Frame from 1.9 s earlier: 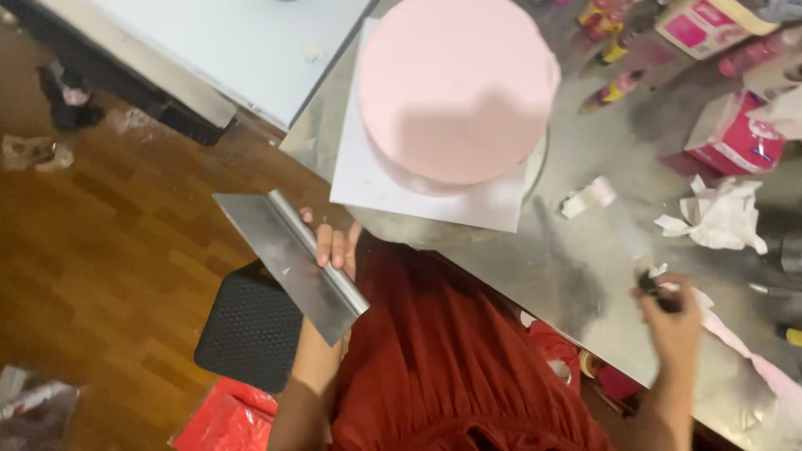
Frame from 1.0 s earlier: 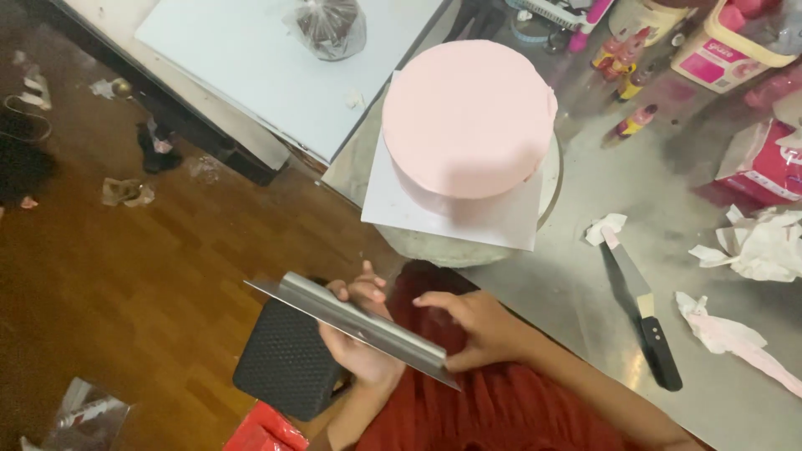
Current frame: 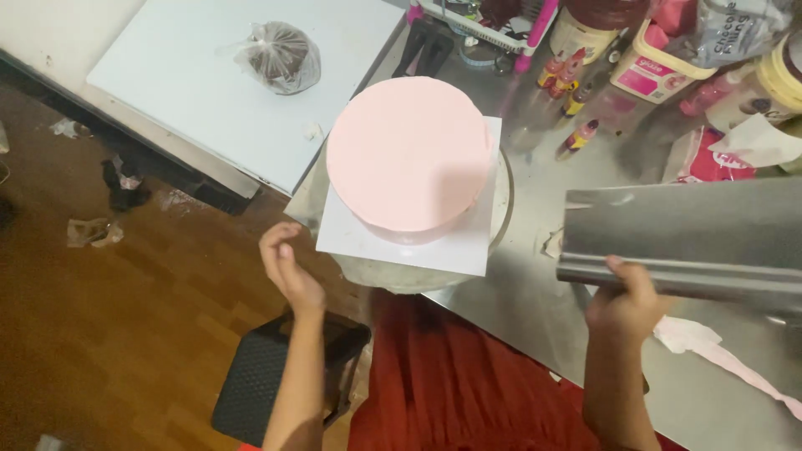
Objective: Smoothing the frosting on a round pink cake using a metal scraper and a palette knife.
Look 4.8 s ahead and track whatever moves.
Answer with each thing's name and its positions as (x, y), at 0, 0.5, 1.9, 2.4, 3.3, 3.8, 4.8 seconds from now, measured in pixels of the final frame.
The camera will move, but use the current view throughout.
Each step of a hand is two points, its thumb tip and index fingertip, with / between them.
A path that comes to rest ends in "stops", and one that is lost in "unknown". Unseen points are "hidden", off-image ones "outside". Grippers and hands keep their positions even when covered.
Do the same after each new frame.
metal scraper with rolled handle: (687, 238) (530, 188) (524, 205) (529, 210) stops
round pink cake on white board and turntable: (409, 163) (392, 173) (401, 161) (411, 161) (416, 157) stops
left hand: (286, 246)/(295, 236) (276, 180)/(301, 172) (304, 217)/(329, 209) (373, 277)/(373, 265) (409, 318)/(392, 297) (329, 252)/(323, 233) (347, 267)/(357, 260)
right hand: (620, 265)/(634, 263) (511, 222)/(522, 214) (501, 238)/(512, 230) (506, 241)/(524, 228) (507, 241)/(541, 225) (502, 242)/(532, 229) (502, 246)/(526, 231)

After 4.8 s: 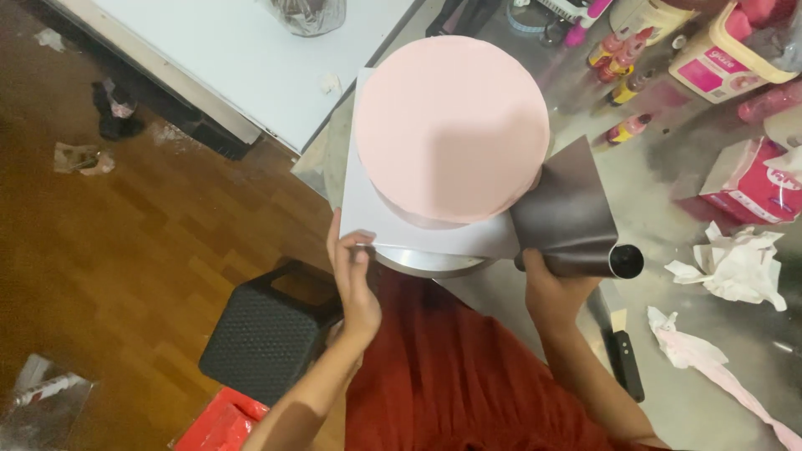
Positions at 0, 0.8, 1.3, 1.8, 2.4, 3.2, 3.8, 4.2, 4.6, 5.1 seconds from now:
metal scraper with rolled handle: (570, 217) (567, 220) (573, 217) (570, 217) (566, 216) (570, 220) (571, 223) (566, 226) (569, 228) (601, 264)
left hand: (357, 249)/(369, 241) (360, 252)/(368, 247) (403, 292)/(402, 290) (411, 298)/(409, 289) (369, 260)/(374, 252) (370, 262)/(381, 252) (431, 316)/(430, 315) (394, 273)/(392, 262) (450, 333)/(444, 312) (478, 325)/(476, 319)
right hand: (532, 246)/(563, 234) (528, 249)/(556, 237) (531, 250)/(581, 230) (530, 249)/(564, 235) (525, 249)/(558, 234) (530, 252)/(548, 242) (529, 251)/(545, 243) (528, 258)/(551, 243) (530, 259)/(546, 249) (563, 300)/(569, 297)

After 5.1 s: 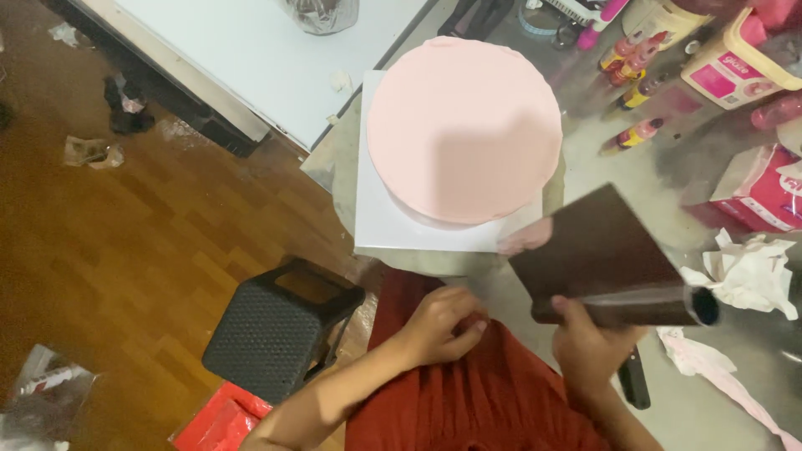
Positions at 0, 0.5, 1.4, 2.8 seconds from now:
metal scraper with rolled handle: (604, 266) (723, 271) (747, 317) (768, 335)
round pink cake on white board and turntable: (464, 134) (465, 132) (451, 122) (443, 126)
left hand: (480, 324)/(478, 318) (535, 317)/(539, 310) (544, 296)/(544, 296) (511, 306)/(513, 301)
right hand: (565, 301)/(572, 298) (735, 311)/(772, 305) (776, 363)/(791, 366) (801, 383)/outside

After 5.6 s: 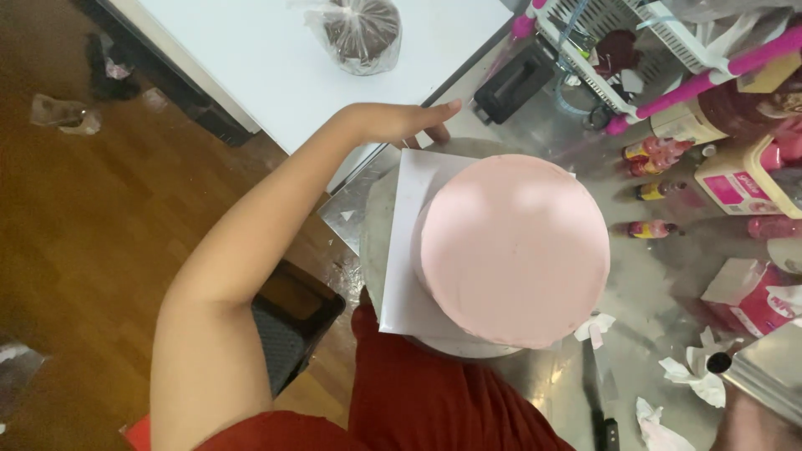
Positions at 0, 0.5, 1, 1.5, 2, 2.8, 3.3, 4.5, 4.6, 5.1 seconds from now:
metal scraper with rolled handle: hidden hidden (789, 410) outside (772, 433) (776, 438) (778, 443) outside outside (668, 304)
round pink cake on white board and turntable: (511, 251) (529, 221) (514, 217) (490, 219) (500, 228) (505, 223) (491, 221) (451, 232) (449, 229) (451, 242)
left hand: (458, 107)/(445, 138) (347, 160)/(393, 184) (317, 235)/(384, 242) (322, 251)/(371, 247) (385, 331)/(418, 348) (429, 370)/(445, 344) (337, 266)/(360, 261) (482, 98)/(429, 140) (512, 105)/(448, 138) (644, 222)/(560, 221)

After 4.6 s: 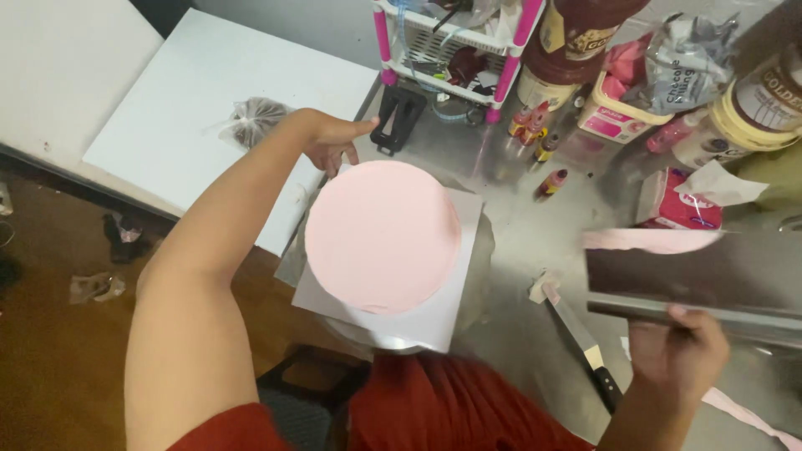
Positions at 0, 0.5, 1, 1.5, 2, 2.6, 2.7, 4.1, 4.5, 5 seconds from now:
metal scraper with rolled handle: (697, 283) (559, 222) (526, 226) (517, 231) (515, 237) (521, 250) stops
round pink cake on white board and turntable: (383, 238) (385, 248) (395, 253) (396, 257) (392, 260) (393, 249) (393, 245) (392, 226) stops
left hand: (380, 121)/(355, 166) (529, 167)/(475, 195) (572, 206)/(517, 222) (567, 214)/(515, 237) (560, 219)/(514, 235) (549, 203)/(506, 211) (545, 194)/(503, 202) (412, 127)/(393, 139) (378, 134)/(358, 145) (342, 163)/(335, 177)
right hand: (679, 313)/(700, 263) (548, 252)/(561, 227) (520, 251)/(522, 230) (513, 258)/(515, 231) (512, 267)/(516, 239) (513, 278)/(516, 250) (514, 279)/(516, 250) (513, 286)/(519, 251) stops

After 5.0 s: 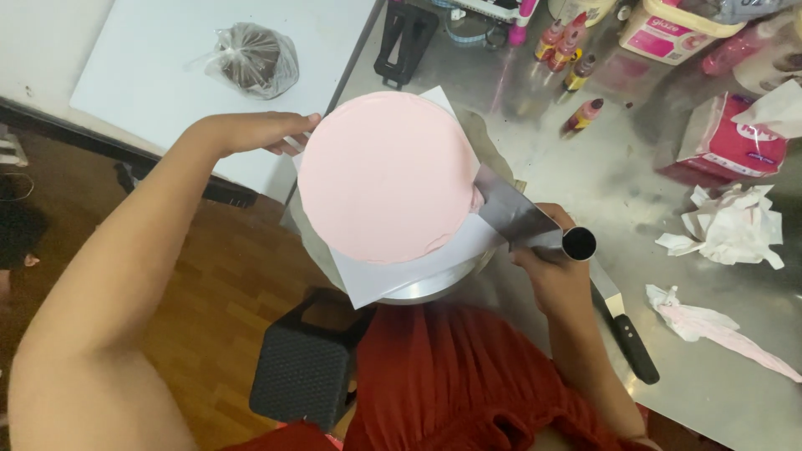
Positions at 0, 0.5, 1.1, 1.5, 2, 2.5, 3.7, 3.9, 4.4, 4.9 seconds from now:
metal scraper with rolled handle: (526, 217) (526, 213) (525, 217) (526, 219) (527, 221) (528, 224) (577, 237) (663, 236) (667, 210) (636, 214)
round pink cake on white board and turntable: (387, 180) (387, 180) (389, 180) (389, 181) (389, 179) (388, 181) (386, 171) (385, 167) (379, 152) (397, 172)
left hand: (320, 118)/(320, 132) (297, 195)/(311, 163) (313, 252)/(308, 197) (321, 283)/(328, 249) (350, 312)/(360, 272) (394, 326)/(414, 280) (488, 320)/(497, 307) (461, 328)/(470, 310) (439, 321)/(447, 299) (480, 358)/(498, 355)
right hand: (513, 256)/(521, 219) (513, 255)/(523, 217) (514, 259)/(524, 219) (513, 258)/(524, 220) (514, 262)/(527, 221) (512, 263)/(526, 222) (561, 272)/(579, 244) (628, 269)/(653, 245) (634, 257)/(672, 217) (604, 248)/(636, 227)

